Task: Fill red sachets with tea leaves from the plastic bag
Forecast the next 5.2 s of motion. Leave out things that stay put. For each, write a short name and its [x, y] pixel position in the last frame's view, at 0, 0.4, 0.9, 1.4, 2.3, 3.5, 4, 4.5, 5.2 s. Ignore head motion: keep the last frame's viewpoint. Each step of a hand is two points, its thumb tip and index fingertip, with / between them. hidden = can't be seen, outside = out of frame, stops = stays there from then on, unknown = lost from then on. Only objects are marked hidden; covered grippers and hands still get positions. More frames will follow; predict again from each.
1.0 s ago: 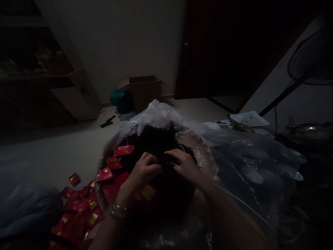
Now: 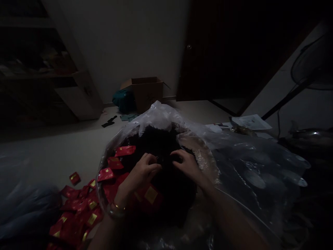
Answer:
red sachet with gold label: [159, 167] [160, 170] [160, 169] [167, 164] [167, 166] [160, 169] [165, 172] [163, 168] [164, 173]
left hand: [157, 168]/[162, 169] [163, 171]/[164, 174] [161, 167]/[164, 168] [171, 179]/[170, 172] [175, 179]/[172, 172] [168, 174]/[167, 170] [167, 161]/[169, 162] [168, 169]/[166, 155] [160, 167]/[162, 167]
right hand: [174, 162]/[169, 157] [168, 168]/[162, 153] [161, 174]/[156, 158] [174, 155]/[172, 143] [169, 169]/[163, 154] [171, 176]/[166, 166] [167, 163]/[167, 160] [167, 162]/[166, 161] [169, 168]/[169, 164]

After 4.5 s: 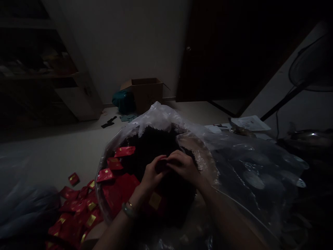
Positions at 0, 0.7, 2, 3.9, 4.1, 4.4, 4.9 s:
black corded heat sealer: hidden hidden hidden [183, 157] [180, 159] [171, 163] [170, 164]
left hand: [168, 170]/[165, 156] [160, 168]/[161, 168] [158, 162]/[156, 151] [169, 168]/[167, 163] [172, 172]/[169, 167] [175, 178]/[173, 171] [176, 178]/[174, 170]
right hand: [167, 163]/[165, 162] [169, 169]/[169, 165] [164, 160]/[169, 161] [181, 164]/[181, 158] unknown

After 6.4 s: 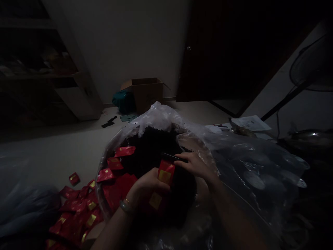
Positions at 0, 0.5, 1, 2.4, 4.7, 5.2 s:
red sachet with gold label: [155, 201] [155, 201] [155, 201] [155, 201] [158, 179] [161, 174]
black corded heat sealer: [173, 158] [179, 154] [173, 157] [171, 153] [185, 161] [185, 161]
left hand: [171, 193]/[173, 182] [171, 194]/[173, 183] [159, 157]/[175, 168] [165, 162]/[166, 165] [148, 164]/[156, 162] [152, 162]/[154, 157]
right hand: [174, 162]/[171, 158] [179, 158]/[176, 156] [173, 162]/[170, 158] [169, 165]/[169, 146] unknown

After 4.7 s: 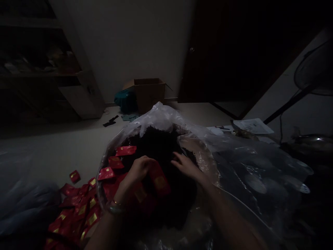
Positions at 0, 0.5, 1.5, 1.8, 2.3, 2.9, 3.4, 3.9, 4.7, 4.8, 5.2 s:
red sachet with gold label: [159, 179] [162, 174] [152, 185] [151, 190] [151, 190] [156, 195] [166, 166] [165, 169] [164, 168] [164, 170] [170, 194]
left hand: [149, 164]/[157, 162] [153, 162]/[155, 157] [153, 168]/[150, 172] [161, 175]/[150, 176] [164, 177]/[151, 177] [171, 187]/[160, 183] [159, 169]/[162, 159] [161, 171]/[165, 158] [163, 178]/[164, 157] [164, 179]/[165, 156] [165, 182]/[163, 175]

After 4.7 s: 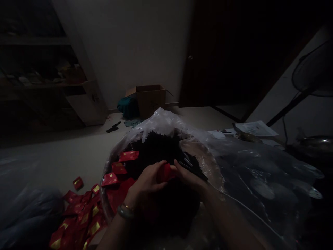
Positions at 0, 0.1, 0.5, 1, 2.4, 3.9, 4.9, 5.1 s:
red sachet with gold label: [166, 173] [166, 175] [173, 199] [162, 182] [153, 190] [158, 186] [166, 174] [165, 175]
left hand: [166, 183]/[167, 162] [166, 184]/[168, 161] [168, 187]/[166, 180] [160, 172]/[158, 175] [151, 175]/[146, 179] [154, 178]/[150, 180] [167, 177]/[170, 175] [169, 178]/[170, 177]
right hand: [173, 159]/[162, 175] [171, 162]/[166, 177] [164, 173]/[166, 180] [169, 171]/[167, 167] [161, 176]/[165, 160] [172, 189]/[165, 174] [176, 166]/[170, 155] [175, 169]/[168, 154]

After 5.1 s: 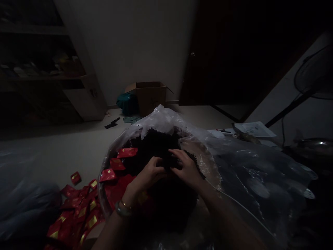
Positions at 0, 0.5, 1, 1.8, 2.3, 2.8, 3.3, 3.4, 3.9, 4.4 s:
red sachet with gold label: [163, 172] [163, 174] [156, 160] [153, 163] [160, 161] [167, 170] [167, 166] [161, 164] [157, 164] [168, 170]
left hand: [167, 175]/[169, 174] [165, 172]/[168, 172] [152, 161]/[152, 165] [149, 158]/[152, 161] [155, 162]/[157, 164] [170, 166]/[170, 162] [160, 163]/[164, 164] [155, 159]/[159, 162] [152, 158]/[154, 162] [164, 168]/[168, 169]
right hand: [173, 166]/[167, 152] [169, 167]/[161, 164] [176, 212]/[167, 172] [164, 200]/[162, 166] [172, 162]/[174, 159] [186, 151]/[172, 147] [175, 163]/[172, 162] [173, 188]/[169, 182] [169, 203]/[158, 189] [180, 163]/[173, 153]

